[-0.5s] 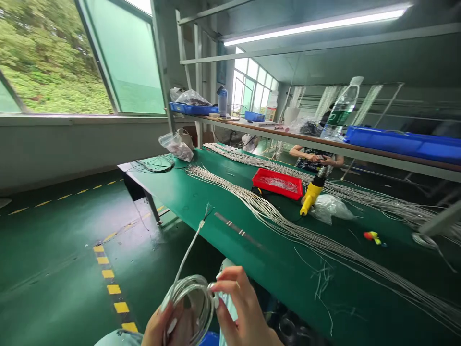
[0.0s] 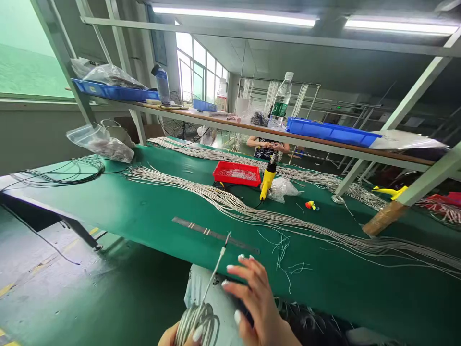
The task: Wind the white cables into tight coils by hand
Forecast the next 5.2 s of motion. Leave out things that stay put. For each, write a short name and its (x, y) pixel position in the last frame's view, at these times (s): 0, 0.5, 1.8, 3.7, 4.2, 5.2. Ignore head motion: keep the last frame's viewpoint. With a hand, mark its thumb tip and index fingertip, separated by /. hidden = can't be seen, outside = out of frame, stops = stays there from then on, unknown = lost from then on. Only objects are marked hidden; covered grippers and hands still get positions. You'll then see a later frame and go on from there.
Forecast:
coiled white cable: outside (190, 338) (190, 308) (183, 330) (182, 334) outside
right hand: (235, 309)/(225, 285) (205, 325)/(195, 319) (294, 277)/(292, 284) (190, 317)/(193, 333) (192, 319)/(193, 336) (190, 334)/(195, 332)

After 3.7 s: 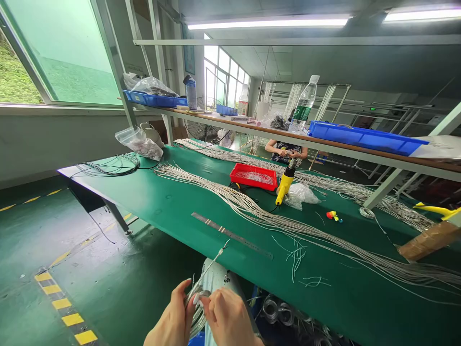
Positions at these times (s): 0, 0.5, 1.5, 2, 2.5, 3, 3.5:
coiled white cable: (198, 311) (198, 316) (201, 325) (199, 323) (203, 328) (200, 325) (202, 317)
short white twist tie: hidden hidden hidden (220, 307) (219, 301) (219, 295) (212, 299)
right hand: (206, 301)/(207, 316) (207, 303)/(207, 319) (205, 315)/(209, 315) (208, 304)/(213, 306) (206, 299)/(215, 294) (217, 302)/(222, 289) (214, 301)/(225, 288)

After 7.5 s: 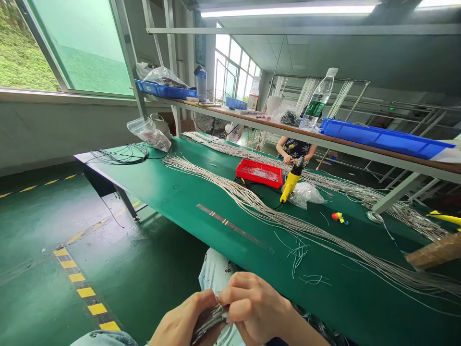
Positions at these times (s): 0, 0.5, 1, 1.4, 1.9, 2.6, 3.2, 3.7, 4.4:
coiled white cable: (210, 321) (200, 291) (210, 292) (210, 316) (211, 318) (204, 290) (204, 300) (197, 295) (209, 333)
short white twist tie: (224, 311) (219, 287) (221, 282) (225, 292) (220, 298) (220, 289) hidden hidden hidden
right hand: (233, 310)/(232, 326) (226, 292)/(221, 298) (225, 288)/(224, 275) (226, 305)/(223, 303) (227, 310)/(221, 301) (227, 291)/(222, 295) (219, 301)/(216, 288) (225, 279)/(224, 289) (219, 330)/(223, 317)

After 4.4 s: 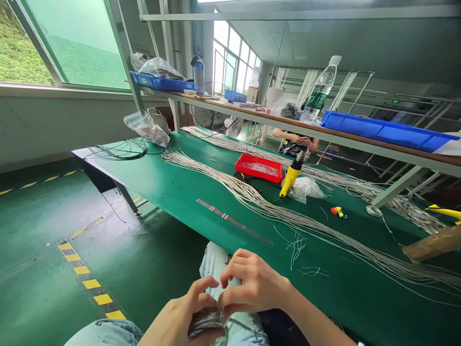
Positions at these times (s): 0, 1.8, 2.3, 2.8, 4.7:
coiled white cable: (207, 323) (217, 324) (193, 293) hidden hidden
right hand: (216, 320)/(221, 308) (228, 329)/(237, 327) (219, 284)/(231, 303) (222, 285)/(226, 304) (296, 238)/(301, 237)

